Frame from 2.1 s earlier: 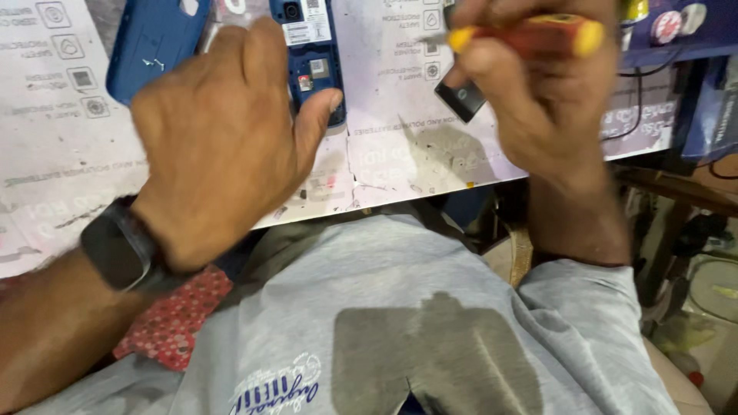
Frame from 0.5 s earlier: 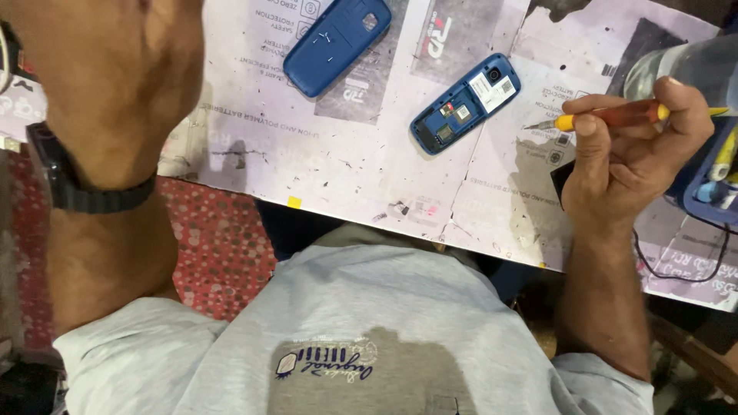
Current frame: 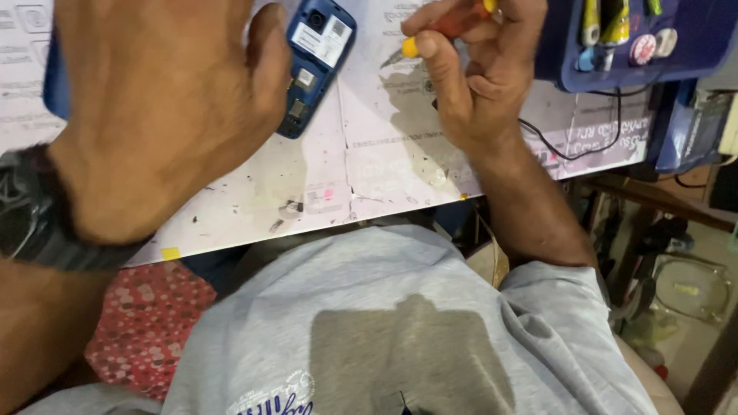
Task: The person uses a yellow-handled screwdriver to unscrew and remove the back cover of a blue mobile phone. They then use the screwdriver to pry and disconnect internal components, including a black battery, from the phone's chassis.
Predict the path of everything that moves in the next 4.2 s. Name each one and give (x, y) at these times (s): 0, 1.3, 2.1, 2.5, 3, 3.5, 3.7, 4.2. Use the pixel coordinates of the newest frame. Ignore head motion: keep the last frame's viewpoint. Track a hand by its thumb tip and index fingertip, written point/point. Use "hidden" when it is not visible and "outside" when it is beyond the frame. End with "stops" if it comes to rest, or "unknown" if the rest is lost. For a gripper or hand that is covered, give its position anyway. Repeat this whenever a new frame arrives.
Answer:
yellow and red screwdriver: (447, 25) (440, 30) (474, 50) (464, 55) (476, 63) (472, 61) (467, 54) (454, 31)
blue mobile phone body: (309, 67) (309, 67) (309, 67) (309, 67) (309, 67) (309, 67) (309, 67) (326, 67)
small metal screwdriver bit: (385, 65) (393, 64) (374, 76) (370, 78) (376, 82) (371, 79) (375, 71) (381, 44)
left hand: (234, 30)/(235, 23) (305, 45)/(285, 38) (362, 103)/(356, 70) (359, 90)/(358, 77) (366, 92)/(355, 87) (364, 87)/(354, 79) (354, 98)/(337, 39) (334, 109)/(317, 48)
right hand: (425, 37)/outside (429, 29)/outside (457, 55)/outside (450, 64)/(522, 5) (464, 72)/(542, 16) (455, 63)/(529, 13) (449, 66)/(524, 11) (432, 45)/outside

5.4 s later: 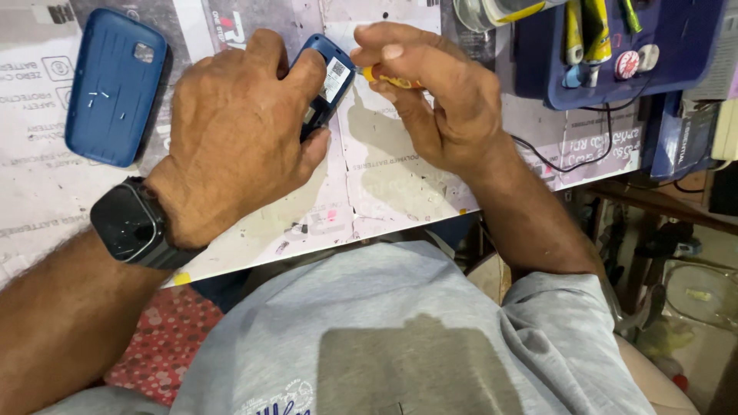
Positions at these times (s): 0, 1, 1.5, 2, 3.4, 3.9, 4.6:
yellow and red screwdriver: (392, 77) (399, 59) (388, 52) (383, 57) (393, 49) (381, 53) (377, 53)
right hand: (381, 78)/(404, 45) (387, 61)/(397, 28) (384, 57)/(389, 22) (369, 66)/(378, 24) (375, 56)/(389, 15) (372, 65)/(379, 27) (373, 46)/(376, 13)

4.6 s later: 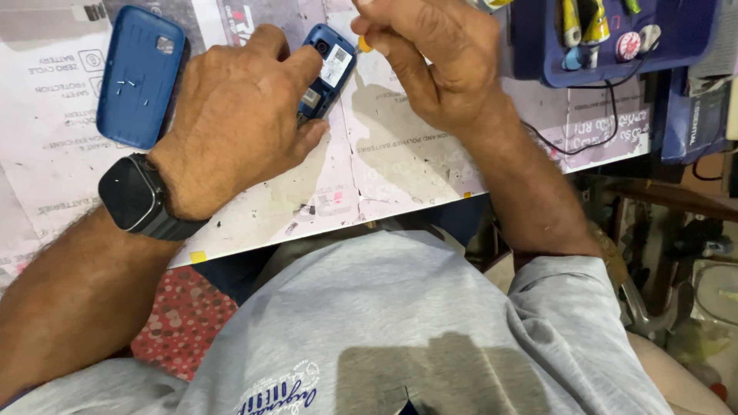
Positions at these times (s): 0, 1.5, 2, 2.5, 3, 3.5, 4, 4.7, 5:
yellow and red screwdriver: (374, 36) (376, 36) (375, 37) (384, 38) (390, 30) (390, 21) (376, 32) (431, 56) (425, 50)
right hand: (370, 31)/outside (366, 34)/(364, 7) (367, 39)/(372, 17) (360, 54)/(372, 7) (366, 37)/(387, 2) (370, 36)/(390, 6) (363, 33)/(367, 3) (427, 57)/(441, 22) (400, 52)/(398, 18)

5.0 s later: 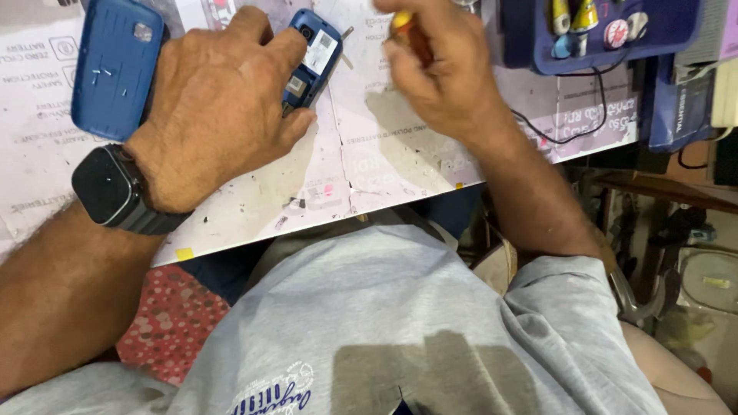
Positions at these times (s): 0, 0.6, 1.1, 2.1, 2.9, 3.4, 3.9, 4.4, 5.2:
yellow and red screwdriver: (413, 39) (397, 44) outside outside outside (440, 43) (433, 59) (460, 14) (456, 27)
blue mobile phone body: (307, 62) (309, 81) stops
small metal screwdriver bit: (347, 32) (333, 15) (321, 0) outside outside (382, 85) (381, 105) (371, 61) (348, 60)
left hand: (306, 115)/(290, 51) (331, 66)/(304, 26) (313, 14)/(294, 19) (301, 5)/(295, 4) outside/(279, 7) (308, 70)/(287, 35) (297, 54)/(279, 50) (364, 108)/(358, 81) (333, 65)/(312, 73)
right hand: (388, 42)/(385, 7) outside/(374, 29) outside outside outside (440, 41)/(458, 3) (417, 67)/(427, 40) (466, 13)/outside (446, 38)/outside

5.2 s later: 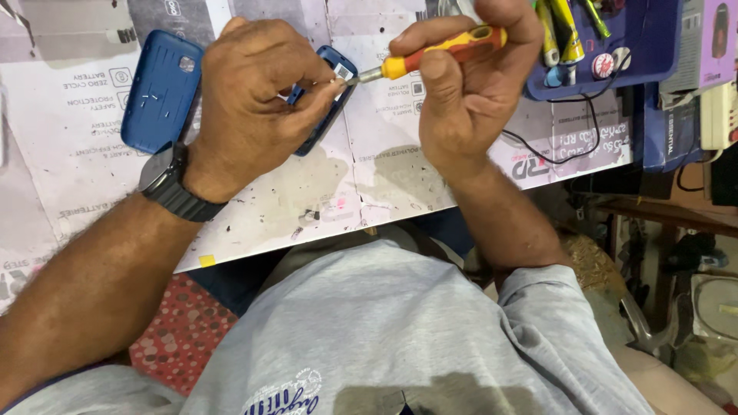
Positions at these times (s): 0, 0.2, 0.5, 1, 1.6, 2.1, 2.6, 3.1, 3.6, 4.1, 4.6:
yellow and red screwdriver: (441, 53) (427, 61) (428, 59) (418, 71) (384, 15) (378, 17) (361, 18) (353, 24) (357, 32) (352, 34) (349, 33)
blue mobile phone body: (321, 100) (321, 100) (321, 100) (321, 100) (329, 90) (332, 84) (329, 88) (335, 96) (334, 98) (332, 93) (327, 91)
small metal screwdriver bit: (352, 81) (345, 82) (345, 83) (340, 83) (337, 48) (335, 46) (331, 50) hidden hidden hidden hidden
left hand: (339, 85)/(321, 92) (337, 88)/(320, 94) (342, 89)/(324, 96) (334, 89)/(312, 91) (339, 132)/(326, 90) (339, 136)/(325, 95) (337, 137)/(326, 93) (342, 144)/(331, 92) stops
right hand: (432, 62)/(484, 4) (415, 66)/(468, 12) (415, 65)/(464, 13) (397, 75)/(454, 31) (360, 19)/outside (356, 24)/outside (339, 29)/outside (352, 31)/(352, 11) (347, 44)/(350, 2) (347, 44)/(345, 0) (343, 48)/(348, 9)

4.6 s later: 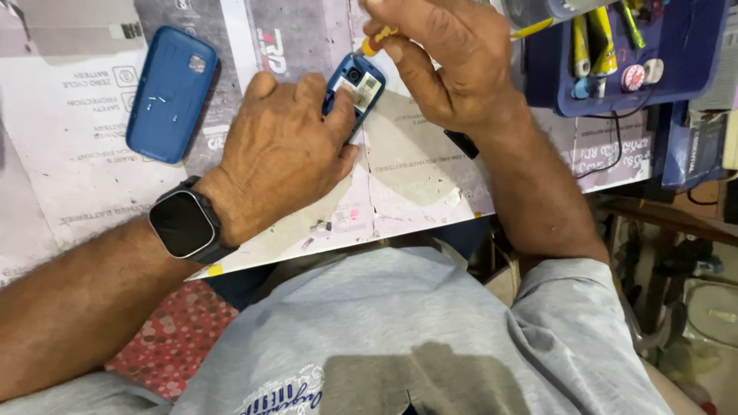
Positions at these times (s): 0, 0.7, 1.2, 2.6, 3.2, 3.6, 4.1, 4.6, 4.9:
yellow and red screwdriver: (381, 37) (381, 45) (377, 40) (381, 35) (375, 27) (382, 31) (370, 32) (363, 26) (375, 14)
right hand: (372, 51)/(384, 11) (364, 64)/(376, 12) (370, 46)/(373, 9) (371, 44)/(372, 7) (371, 33)/(368, 2) (368, 37)/(373, 5) (366, 31)/(366, 6) (366, 29)/(362, 0) (376, 19)/outside

